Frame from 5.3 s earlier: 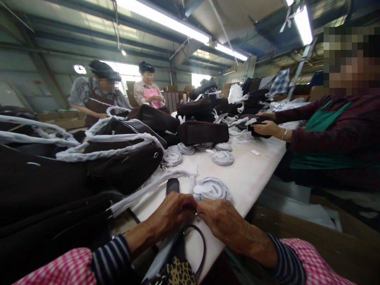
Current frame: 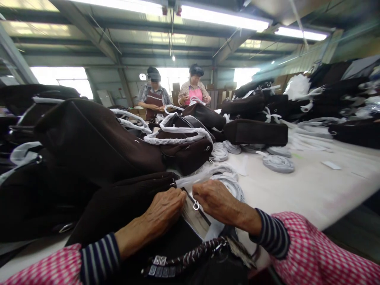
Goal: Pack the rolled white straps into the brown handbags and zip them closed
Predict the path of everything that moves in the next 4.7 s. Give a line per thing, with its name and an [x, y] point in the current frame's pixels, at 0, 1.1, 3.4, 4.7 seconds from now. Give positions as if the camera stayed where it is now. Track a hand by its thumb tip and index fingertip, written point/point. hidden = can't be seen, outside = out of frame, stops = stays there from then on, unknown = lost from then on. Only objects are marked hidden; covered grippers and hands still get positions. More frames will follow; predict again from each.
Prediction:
dark brown handbag: [166, 245] [163, 244] [167, 202] [159, 238]
left hand: [180, 205]/[182, 206] [178, 198]/[175, 205] [191, 196]/[184, 202] [189, 193]/[185, 201]
right hand: [198, 195]/[200, 201] [197, 205]/[200, 212] [208, 193]/[204, 195] [185, 188]/[188, 194]

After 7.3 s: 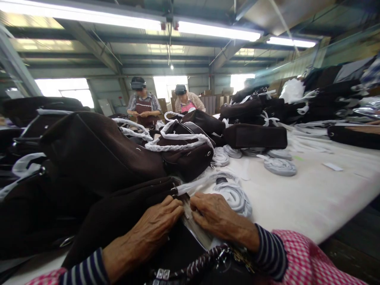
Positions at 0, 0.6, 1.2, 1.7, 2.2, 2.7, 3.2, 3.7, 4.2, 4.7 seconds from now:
dark brown handbag: [166, 249] [165, 249] [164, 249] [162, 247] [167, 245] [171, 245] [162, 249] [159, 241] [169, 233] [170, 238]
left hand: [168, 228]/[185, 213] [173, 220]/[184, 214] [171, 209]/[181, 211] [177, 219]/[182, 217] [176, 215]/[184, 218] [177, 212]/[179, 220] [179, 219]/[181, 222] [179, 185]/[172, 177] [182, 178]/[178, 177] [183, 179]/[181, 176]
right hand: [196, 215]/[195, 215] [193, 221]/[196, 221] [193, 221]/[194, 219] [202, 233]/[203, 235] [194, 209]/[186, 211] [194, 215]/[187, 213] [199, 238]/[196, 229] [196, 232]/[197, 229] [210, 233]/[210, 231] [213, 243]/[213, 241]

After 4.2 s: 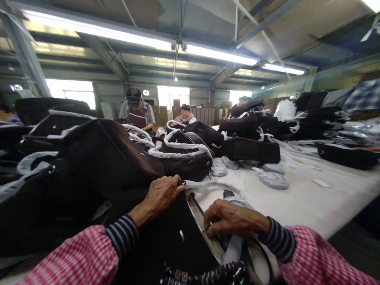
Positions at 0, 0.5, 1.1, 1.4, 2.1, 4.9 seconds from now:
dark brown handbag: [169, 237] [170, 241] [167, 242] [168, 237] [170, 235] [176, 171]
rolled white strap: [236, 204] [236, 204] [236, 204] [236, 204] [232, 208] [216, 171]
right hand: [209, 238]/[208, 237] [211, 249]/[211, 247] [214, 236]/[209, 235] [203, 227]/[204, 228] [219, 185]/[214, 186] [214, 162]/[209, 155]

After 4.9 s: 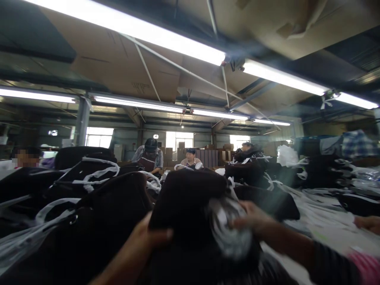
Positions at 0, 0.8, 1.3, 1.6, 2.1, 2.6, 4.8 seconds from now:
brown handbag with white-wrapped handles: [169, 176] [192, 216] [194, 215] [196, 213] outside outside outside
right hand: [227, 217]/[221, 207] [213, 197]/[216, 200] [206, 189]/[211, 195] [218, 182]/[225, 192] outside unknown

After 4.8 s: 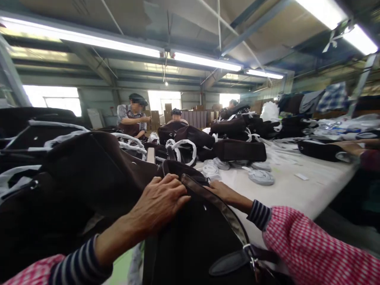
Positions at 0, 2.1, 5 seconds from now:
brown handbag with white-wrapped handles: [193, 234] [158, 222] hidden
right hand: [201, 190]/[214, 198] [196, 202]/[195, 199] [175, 181]/[178, 183]

